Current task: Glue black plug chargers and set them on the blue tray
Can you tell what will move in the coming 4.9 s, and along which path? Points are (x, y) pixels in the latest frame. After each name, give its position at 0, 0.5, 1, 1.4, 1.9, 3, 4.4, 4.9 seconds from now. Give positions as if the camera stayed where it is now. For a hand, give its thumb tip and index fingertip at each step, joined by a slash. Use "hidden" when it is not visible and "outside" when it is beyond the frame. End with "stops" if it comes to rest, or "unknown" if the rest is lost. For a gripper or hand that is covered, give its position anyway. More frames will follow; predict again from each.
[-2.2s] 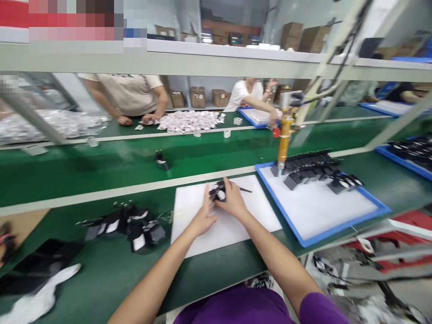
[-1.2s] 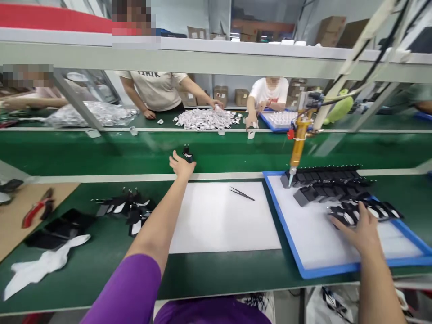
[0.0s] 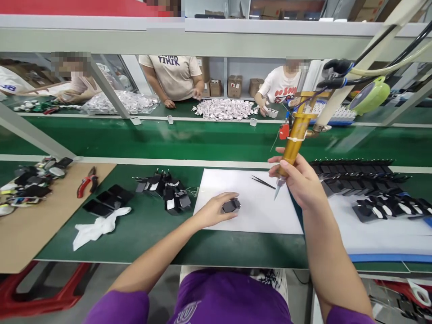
gold glue dispenser: (296, 140) (276, 132) (276, 132) (275, 132) (274, 134) (321, 131) (324, 145) (324, 145)
black tweezers: (264, 183) (264, 183) (264, 183) (264, 183) (264, 183) (264, 183) (263, 200) (254, 206)
black plug charger: (231, 205) (231, 204) (241, 202) (242, 202) (252, 204) (231, 198) (228, 199) (229, 202)
left hand: (235, 214)/(240, 195) (236, 217)/(233, 202) (244, 213)/(241, 200) (245, 213)/(241, 202) (258, 214)/(252, 205) (237, 208)/(234, 198) (240, 217)/(239, 202) (239, 220)/(239, 206)
right hand: (281, 161)/(278, 152) (253, 150)/(246, 145) (257, 147)/(248, 153) (256, 150)/(249, 152) (257, 150)/(247, 155) (294, 155)/(327, 135) (246, 210)/(243, 207) (239, 214)/(234, 212)

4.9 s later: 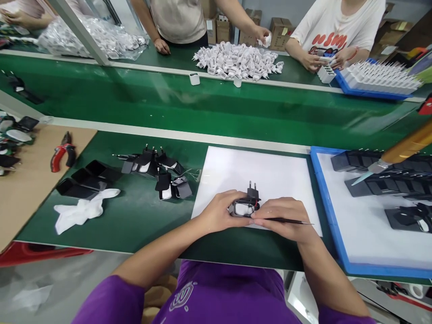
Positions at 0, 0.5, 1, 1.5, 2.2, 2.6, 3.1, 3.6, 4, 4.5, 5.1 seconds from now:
black tweezers: (283, 221) (282, 219) (331, 208) (266, 198) (258, 197) (261, 200) (254, 201) (277, 182) (257, 199) (261, 190) (263, 184)
black plug charger: (244, 206) (244, 205) (242, 195) (242, 192) (238, 193) (239, 197) (239, 200) (240, 186) (230, 189) (236, 195) (234, 188)
left hand: (252, 221)/(252, 202) (253, 219)/(251, 201) (252, 209)/(247, 192) (234, 193)/(240, 177) (236, 194)/(243, 178) (242, 200)/(245, 182) (241, 201)/(244, 185) (248, 200)/(241, 177) (247, 201)/(226, 179) (252, 210)/(232, 188) (247, 200)/(232, 177)
right hand: (256, 222)/(251, 222) (253, 216)/(248, 215) (303, 200)/(288, 201) (249, 193)/(252, 186) (247, 196)/(242, 187) (242, 198)/(247, 192) (240, 198)/(241, 191) (256, 183)/(255, 180) (247, 202)/(239, 194) (248, 192)/(246, 194) (233, 204)/(244, 178)

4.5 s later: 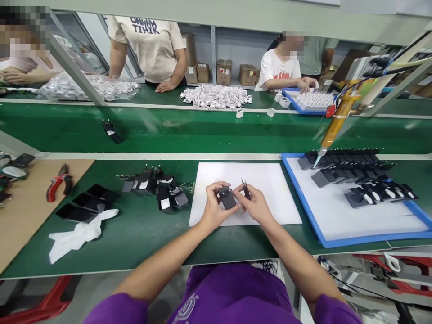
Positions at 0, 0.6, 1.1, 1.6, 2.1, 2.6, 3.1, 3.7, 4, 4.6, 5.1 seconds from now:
black plug charger: (356, 198) (356, 198) (356, 198) (356, 198) (356, 198) (358, 193) (315, 202) (232, 193) stops
black plug charger: (226, 197) (225, 193) (314, 184) (311, 175) (314, 170) (313, 180) stops
black plug charger: (111, 131) (111, 131) (111, 131) (111, 131) (111, 131) (111, 131) (111, 131) (111, 131) (111, 131) (159, 163) (173, 170)
left hand: (240, 206)/(222, 190) (237, 201)/(222, 183) (240, 205)/(233, 182) (239, 202)/(231, 181) (239, 201)/(232, 182) (238, 205)/(235, 186) (241, 217)/(245, 202) (240, 204)/(230, 192) (237, 204)/(232, 195) (236, 205)/(231, 192) (236, 199)/(232, 188)
right hand: (235, 191)/(234, 195) (225, 204)/(231, 182) (311, 191)/(317, 182) (310, 181)/(317, 174) (310, 175)/(320, 169) (356, 196)/(367, 196) (318, 214)/(328, 206) (239, 181)/(241, 186) (193, 145)/(197, 134) (173, 167)/(175, 153) (243, 177)/(248, 177)

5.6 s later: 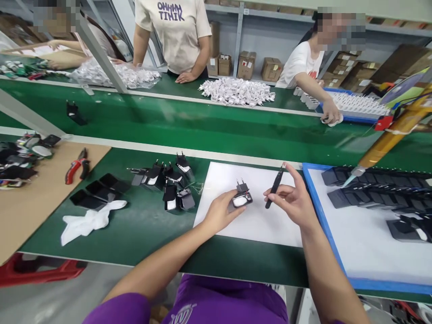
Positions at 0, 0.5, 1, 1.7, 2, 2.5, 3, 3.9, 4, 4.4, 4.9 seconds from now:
black tweezers: (275, 186) (274, 205) (269, 211) (276, 192) (268, 204) (260, 207) (261, 207) (254, 218) (253, 217) (250, 210) (242, 214)
black plug charger: (241, 198) (244, 206) (243, 207) (243, 205) (241, 199) (239, 200) (240, 200) (237, 204) (236, 205) (237, 204) (233, 197)
left hand: (244, 207)/(242, 192) (252, 219)/(249, 200) (251, 219)/(248, 201) (241, 210)/(247, 197) (232, 203)/(241, 186) (229, 201)/(238, 184) (240, 207)/(239, 183) (239, 209)/(241, 192) (239, 209)/(241, 192) (237, 209)/(240, 190) (236, 204)/(231, 181)
right hand: (270, 195)/(284, 166) (258, 213)/(260, 207) (251, 214)/(252, 214) (261, 194)/(261, 190) (255, 198)/(253, 195) (247, 202)/(246, 195) (248, 201)/(246, 194) (244, 205)/(240, 197) (244, 205)/(240, 197) (241, 201)/(239, 194) (230, 210)/(233, 197)

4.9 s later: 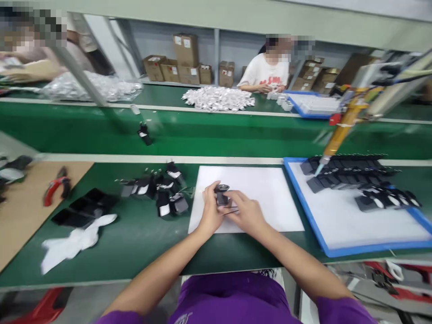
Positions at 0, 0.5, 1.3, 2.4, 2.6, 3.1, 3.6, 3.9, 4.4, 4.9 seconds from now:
gold glue dispenser: (343, 128) (343, 128) (343, 128) (343, 128) (338, 126) (309, 125) (316, 127) (324, 129) (329, 135) (329, 135)
black tweezers: (232, 210) (285, 214) (322, 197) (291, 199) stops
black plug charger: (222, 195) (270, 204) (311, 185) (312, 189) stops
black plug charger: (144, 134) (144, 134) (144, 134) (181, 135) (184, 133) (236, 203) (234, 211) (234, 212) (246, 212) (249, 211)
left hand: (226, 203)/(219, 183) (246, 223)/(251, 199) (239, 218)/(245, 201) (189, 140)/(183, 136) (192, 136)/(187, 134) (236, 217)/(241, 195) (233, 212)/(232, 200) (241, 222)/(235, 209) (252, 221)/(246, 205) (255, 220)/(250, 204)
right hand: (220, 208)/(222, 197) (275, 207)/(275, 200) (310, 193)/(313, 190) (337, 159)/(351, 145) (317, 154)/(322, 145) (279, 149)/(278, 142) (271, 150)/(265, 142) (274, 150)/(261, 149) (273, 154)/(261, 159) (279, 153)/(259, 152)

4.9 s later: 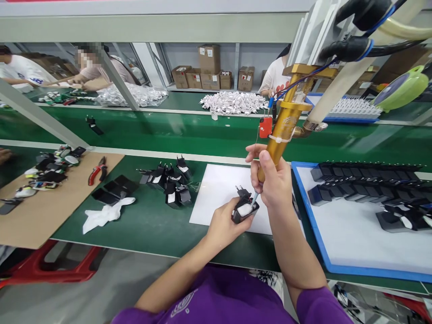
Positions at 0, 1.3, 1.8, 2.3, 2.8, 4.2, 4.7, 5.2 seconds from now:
black plug charger: (245, 208) (244, 193) stops
black plug charger: (184, 195) hidden (205, 204) (222, 208) (218, 207) (253, 208) (255, 208) (249, 207)
left hand: (249, 217)/(247, 202) (197, 203)/(192, 177) (206, 213)/(212, 192) (216, 211)/(216, 192) (214, 204)/(214, 198) (255, 216)/(252, 204) (257, 215)/(253, 200) (247, 221)/(242, 201)
right hand: (262, 151)/(249, 150) (291, 143)/(263, 144) (272, 148)/(259, 142) (268, 148)/(257, 142) (268, 149)/(252, 147) (273, 148)/(250, 148) (282, 149)/(252, 147) (285, 145)/(260, 145)

